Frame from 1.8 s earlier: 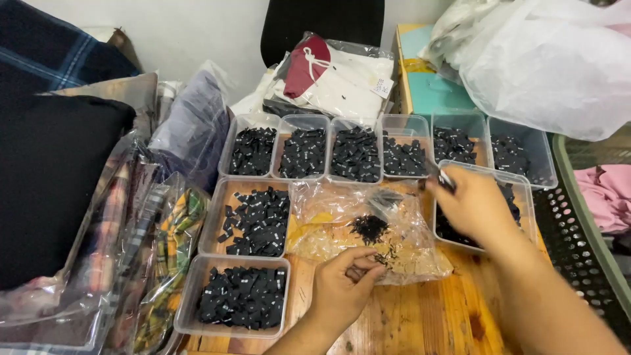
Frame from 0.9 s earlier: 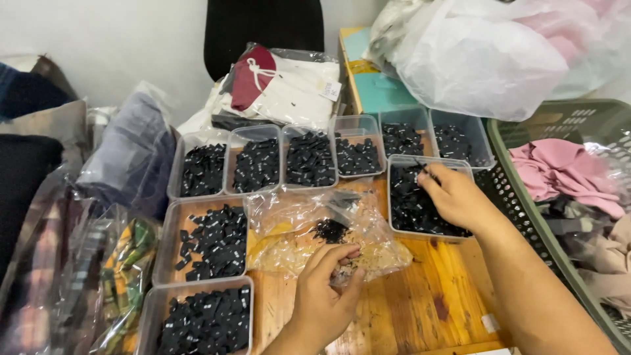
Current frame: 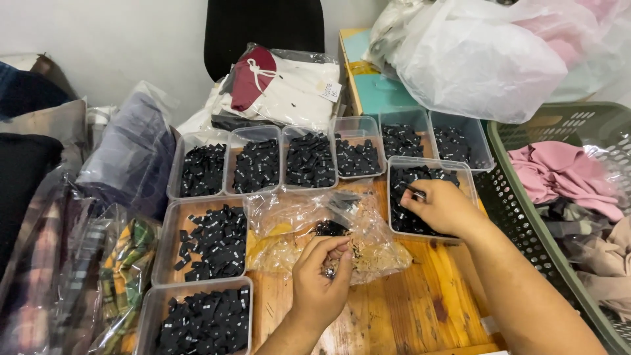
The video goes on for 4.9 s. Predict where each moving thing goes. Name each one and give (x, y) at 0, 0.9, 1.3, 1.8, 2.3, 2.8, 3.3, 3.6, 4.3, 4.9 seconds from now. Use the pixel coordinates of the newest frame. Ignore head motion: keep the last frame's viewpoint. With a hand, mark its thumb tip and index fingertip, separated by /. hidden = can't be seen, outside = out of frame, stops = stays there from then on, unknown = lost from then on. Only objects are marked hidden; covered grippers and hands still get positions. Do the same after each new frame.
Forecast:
black thread snips: (415, 191) (380, 241) (373, 243) (374, 242) (378, 240) (374, 244) (361, 245) (351, 249) stops
small black fabric label: hidden (351, 251) (348, 247) (344, 247) (347, 245) (348, 247) (340, 239) stops
left hand: (347, 253)/(350, 238) (349, 251)/(355, 245) (330, 248)/(322, 232) (337, 253)/(334, 241) (331, 252)/(339, 240) (342, 252)/(345, 241) (337, 246)/(341, 240) (335, 245)/(338, 242) (337, 247)/(342, 247) (339, 249)/(342, 248)
right hand: (403, 200)/(409, 207) (356, 251)/(354, 251) (352, 247)/(349, 245) (354, 247)/(350, 253) (358, 243)/(358, 250) (357, 247)/(353, 252) (365, 251)/(350, 255) (353, 258)/(347, 265) (351, 261)/(354, 273) (350, 260)/(356, 275)

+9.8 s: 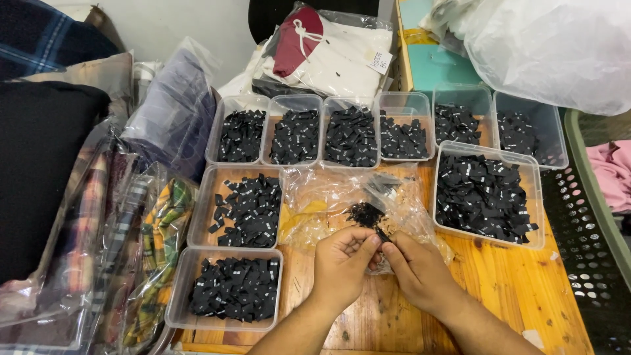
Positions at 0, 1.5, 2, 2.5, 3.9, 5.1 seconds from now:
black thread snips: (383, 236) (387, 232) (390, 232) (413, 245) stops
small black fabric label: (378, 231) (373, 229) (374, 232) (389, 238) stops
left hand: (377, 239)/(381, 239) (374, 237)/(375, 222) (377, 238)/(377, 222) (385, 246)/(391, 238) (385, 247)/(383, 234) (381, 242)/(384, 234)
right hand: (386, 247)/(391, 264) (393, 242)/(396, 262) (396, 244)/(388, 257) (393, 246)/(389, 237) (395, 241)/(392, 240) (393, 242)/(390, 242)

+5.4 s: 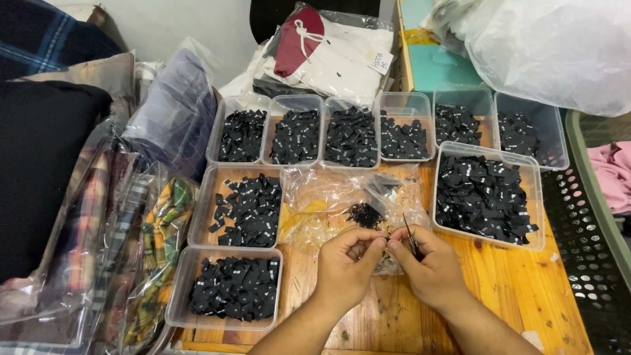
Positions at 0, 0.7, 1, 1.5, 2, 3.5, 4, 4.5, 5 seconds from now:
black thread snips: (413, 242) (413, 241) (412, 241) (412, 239) (402, 240) (381, 241) stops
small black fabric label: (386, 239) (387, 238) (384, 237) (385, 238) (376, 231) stops
right hand: (392, 244)/(389, 245) (391, 244)/(391, 245) (387, 248)/(389, 244) (389, 244)/(389, 247) (393, 246)/(386, 251) (386, 251)/(389, 266) stops

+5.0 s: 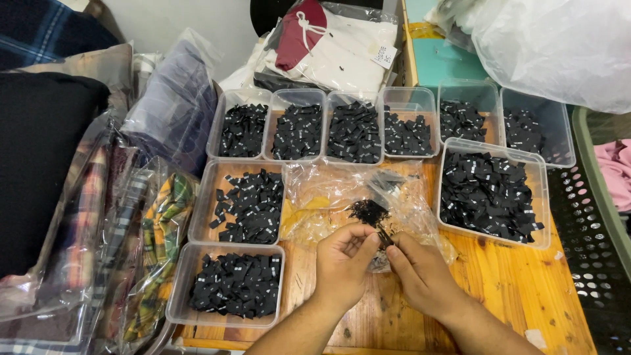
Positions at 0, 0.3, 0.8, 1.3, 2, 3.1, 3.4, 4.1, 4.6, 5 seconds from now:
black thread snips: (385, 240) (386, 238) (385, 238) (391, 237) (421, 240) (429, 231) (430, 228) (419, 237) stops
small black fabric label: (379, 233) (380, 231) (379, 231) (381, 231) (395, 237) (397, 238) (397, 239) (388, 232) stops
left hand: (377, 237)/(380, 237) (380, 238)/(382, 238) (379, 238)/(381, 237) (379, 237)/(383, 237) (395, 244)/(397, 236) (390, 244)/(386, 226) (368, 232)/(369, 218) (385, 237)/(388, 229) (386, 239)/(389, 232) (386, 240)/(388, 235)
right hand: (390, 249)/(392, 265) (391, 248)/(393, 264) (390, 248)/(393, 263) (396, 246)/(397, 264) (398, 244)/(395, 240) (403, 241)/(402, 244) (405, 238)/(407, 246) (397, 240)/(394, 243) stops

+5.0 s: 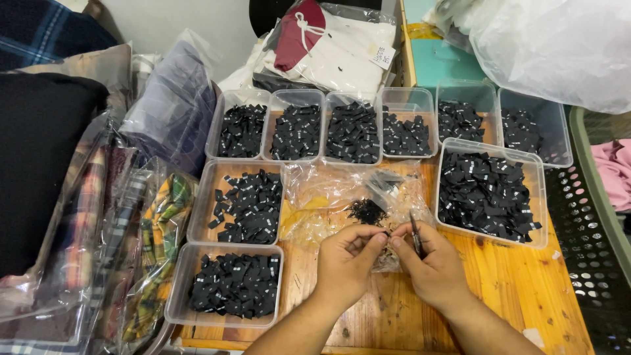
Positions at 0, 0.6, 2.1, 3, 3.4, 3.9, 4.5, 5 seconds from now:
black thread snips: (416, 237) (384, 236) (383, 237) (385, 237) (384, 238) (396, 234) (403, 243) (403, 248)
small black fabric label: (388, 234) (377, 228) (378, 231) (378, 232) (379, 232) (377, 226) (377, 233) hidden
left hand: (384, 239)/(386, 234) (376, 233)/(379, 234) (376, 235)/(379, 236) (377, 237)/(381, 237) (378, 238)/(380, 237) (374, 233)/(378, 224) (375, 237)/(378, 232) (338, 225)/(342, 210)
right hand: (394, 240)/(391, 240) (389, 248)/(390, 261) (389, 248)/(394, 264) (389, 248)/(393, 264) (390, 247)/(394, 265) (400, 244)/(384, 249) (390, 247)/(397, 226) (384, 252)/(397, 217)

